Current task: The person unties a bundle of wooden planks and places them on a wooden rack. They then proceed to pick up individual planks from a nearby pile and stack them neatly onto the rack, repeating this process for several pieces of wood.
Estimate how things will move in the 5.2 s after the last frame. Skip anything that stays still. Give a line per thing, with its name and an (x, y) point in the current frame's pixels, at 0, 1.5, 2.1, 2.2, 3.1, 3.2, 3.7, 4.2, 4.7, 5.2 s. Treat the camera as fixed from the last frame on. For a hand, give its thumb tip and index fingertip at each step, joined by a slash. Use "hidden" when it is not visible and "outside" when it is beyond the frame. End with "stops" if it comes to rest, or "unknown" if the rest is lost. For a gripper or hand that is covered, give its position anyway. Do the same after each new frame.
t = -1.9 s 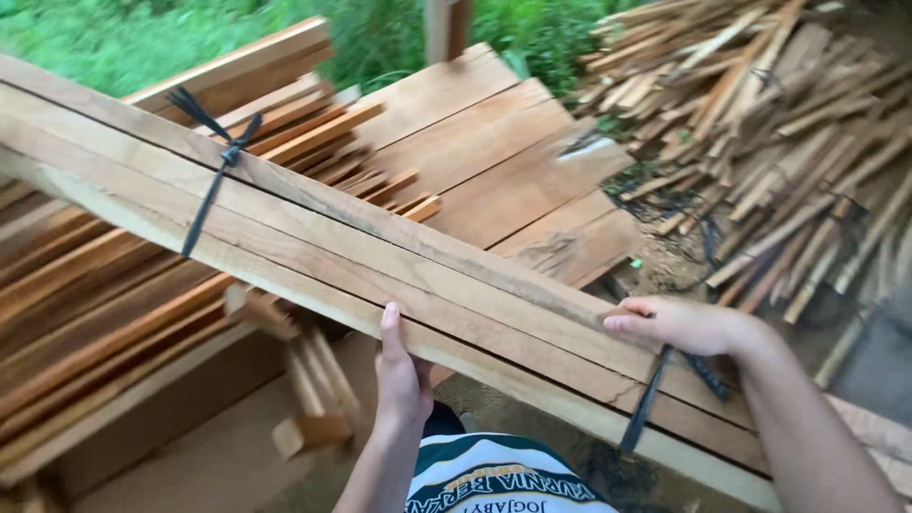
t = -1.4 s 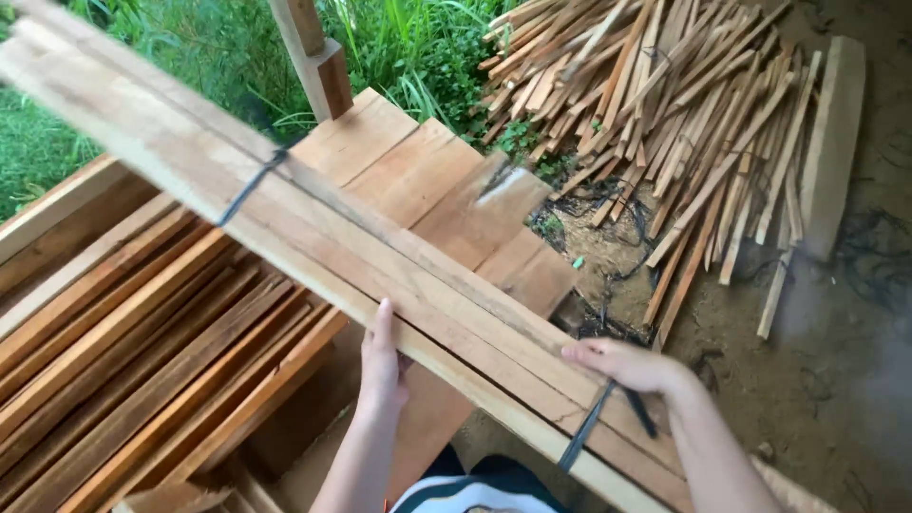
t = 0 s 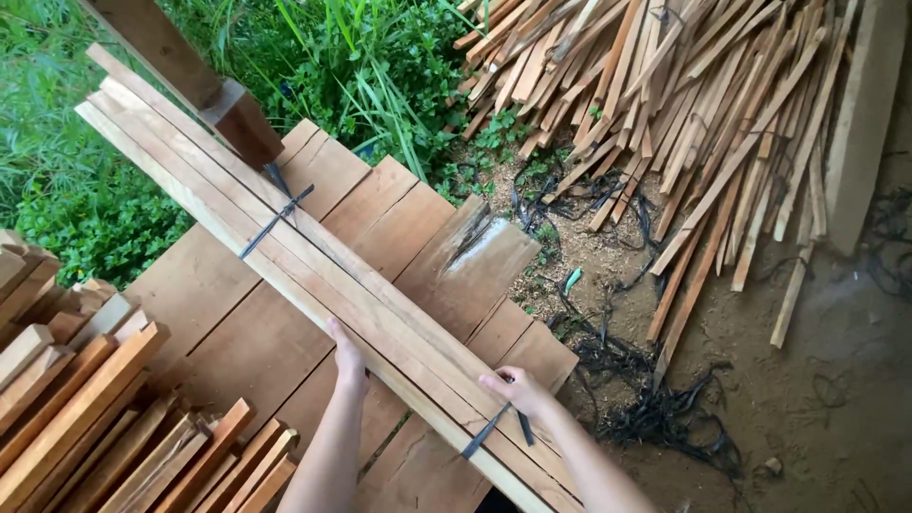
tied bundle of pale planks: (378, 328) (368, 338) (375, 337) (377, 336) (360, 335) (363, 332) (356, 318) (373, 325) (362, 308) (357, 308)
left hand: (329, 322)/(353, 332) (368, 379)/(381, 396) (387, 363)/(392, 391) (382, 361)/(386, 387) (360, 359)/(375, 376) (362, 352)/(379, 374) (359, 347)/(371, 370) (366, 366)/(351, 370) (420, 364)/(382, 372) (450, 405)/(417, 410)
right hand: (481, 379)/(494, 375) (476, 391)/(488, 388) (477, 408)/(493, 390) (477, 409)/(494, 391) (464, 415)/(475, 390) (463, 406)/(476, 382) (459, 387)/(465, 374) (489, 387)/(493, 376) (488, 378)/(503, 382) (486, 404)/(507, 375)

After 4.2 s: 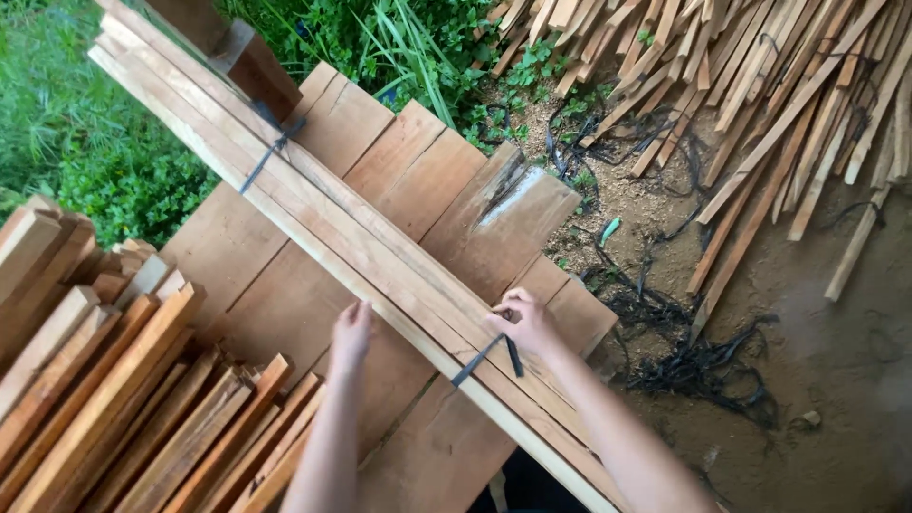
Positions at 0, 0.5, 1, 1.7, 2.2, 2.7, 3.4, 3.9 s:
tied bundle of pale planks: (373, 261) (361, 244) (356, 243) (361, 233) (358, 244) (382, 264) stops
left hand: (369, 301)/(356, 306) (422, 300)/(386, 308) (452, 339)/(421, 344) (452, 333)/(415, 334) (427, 278)/(373, 289) (408, 331)/(361, 314) outside outside
right hand: (490, 321)/(495, 311) (490, 313)/(505, 317) (487, 337)/(509, 310) (485, 333)/(508, 308) (453, 313)/(475, 273) (484, 318)/(496, 268) outside/(331, 499) outside

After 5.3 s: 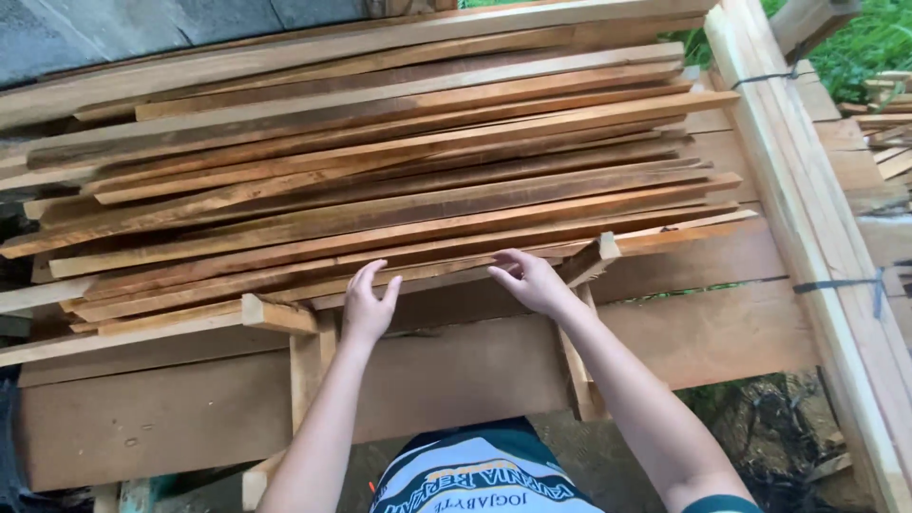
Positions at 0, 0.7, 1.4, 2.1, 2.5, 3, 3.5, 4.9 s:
orange wooden plank: (413, 143) (427, 199) (433, 290) (449, 332) (447, 339) (453, 367) (464, 384) (462, 390)
left hand: (398, 280)/(387, 263) (371, 202)/(353, 167) (362, 302)/(347, 306) (390, 344)/(393, 324) (397, 344)/(398, 324) (419, 387)/(420, 363) (438, 405)/(430, 387) (442, 406)/(427, 397)
right hand: (493, 274)/(495, 259) (466, 187)/(473, 148) (485, 277)/(500, 268) (477, 328)/(482, 309) (473, 333)/(486, 314) (478, 378)/(488, 359) (494, 400)/(499, 379) (482, 396)/(500, 387)

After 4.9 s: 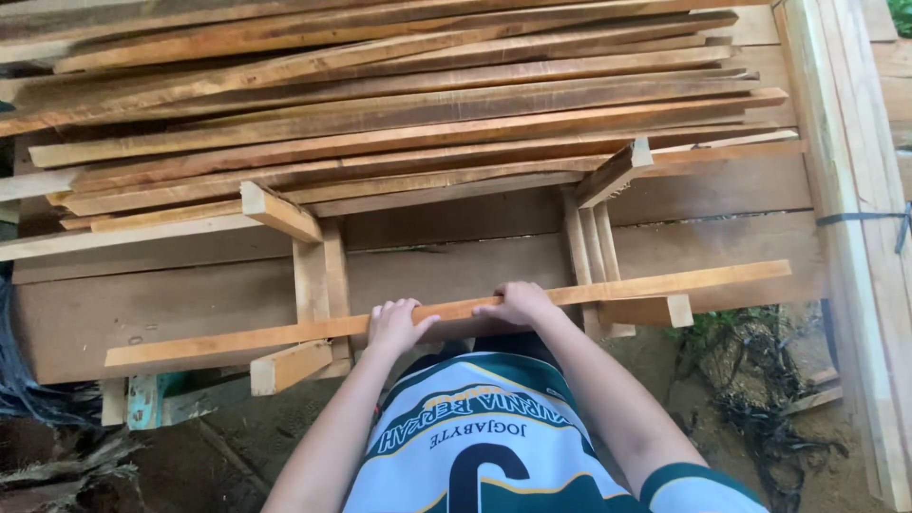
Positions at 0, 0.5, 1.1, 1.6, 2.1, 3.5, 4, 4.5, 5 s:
dark brown and orange plank: outside outside outside outside outside (395, 16) (401, 46) (405, 101) (417, 121)
orange-brown wooden plank: hidden hidden hidden hidden hidden hidden hidden (405, 82) (423, 91)
left hand: (434, 319)/(417, 312) (435, 321)/(418, 309) (433, 327)/(421, 310) (426, 325)/(426, 314) (429, 312)/(427, 318) (347, 61)/(327, 29) (360, 85)/(349, 57) (339, 114)/(345, 83) (372, 72)/(346, 35)
right hand: (476, 310)/(495, 304) (477, 311)/(495, 302) (484, 320)/(499, 301) (477, 322)/(485, 306) (462, 315)/(488, 317) (476, 44)/(473, 4) (479, 55)/(475, 40) (488, 86)/(477, 67) (454, 61)/(470, 18)

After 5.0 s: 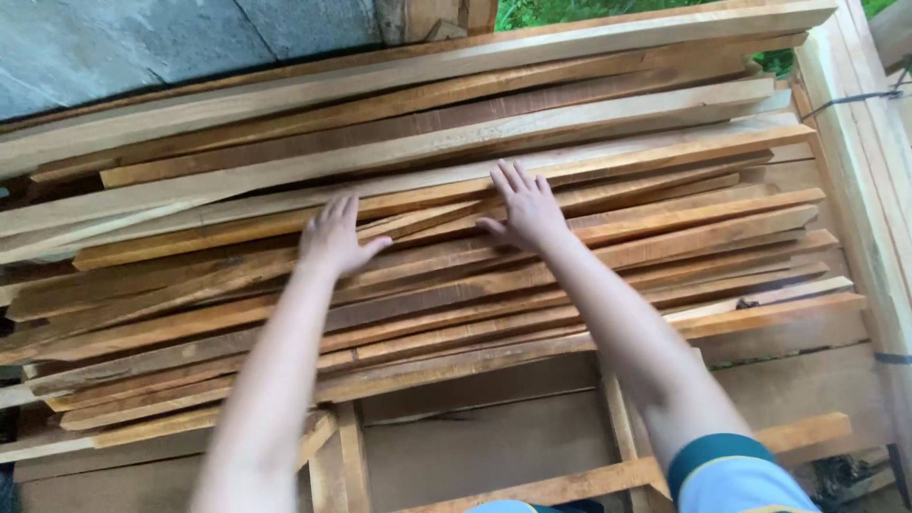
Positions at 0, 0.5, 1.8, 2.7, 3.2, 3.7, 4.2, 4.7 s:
orange wooden plank: (435, 194) (439, 197) (457, 291) (498, 454) (481, 423) (480, 436) (493, 491) (491, 487)
left hand: (387, 239)/(356, 198) (390, 245)/(363, 203) (392, 326)/(378, 293) (456, 466)/(440, 421) (455, 429)/(442, 405) (464, 450)/(440, 412) (473, 512)/(452, 463) (471, 506)/(452, 461)
right hand: (477, 221)/(491, 172) (469, 229)/(490, 179) (516, 298)/(516, 262) (537, 446)/(538, 397) (502, 422)/(501, 398) (499, 424)/(506, 402) (510, 475)/(517, 452) (511, 479)/(520, 452)

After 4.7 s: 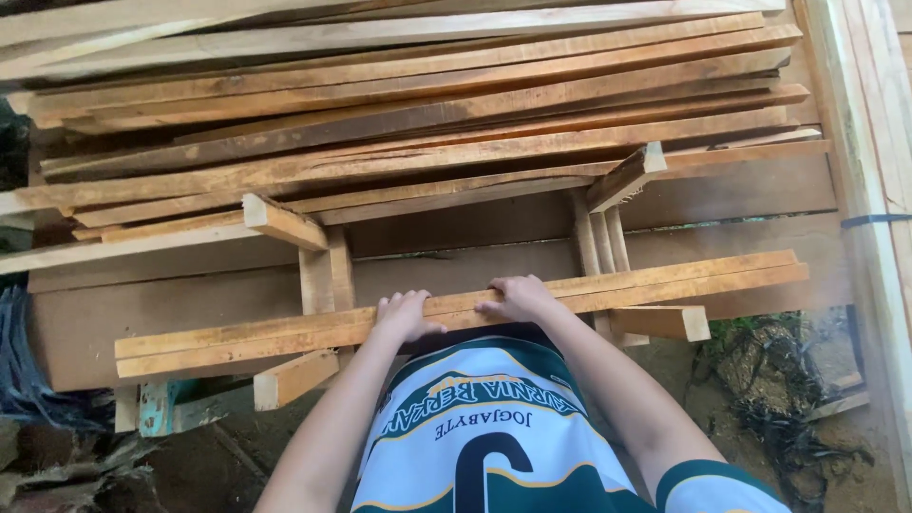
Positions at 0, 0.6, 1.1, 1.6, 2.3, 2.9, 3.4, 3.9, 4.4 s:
right hand: (479, 306)/(490, 294) (478, 308)/(494, 294) (480, 312)/(485, 293) (463, 318)/(493, 303) (469, 325)/(486, 302) (473, 312)/(485, 294) (470, 316)/(487, 294) (460, 325)/(495, 305) (462, 280)/(481, 279)

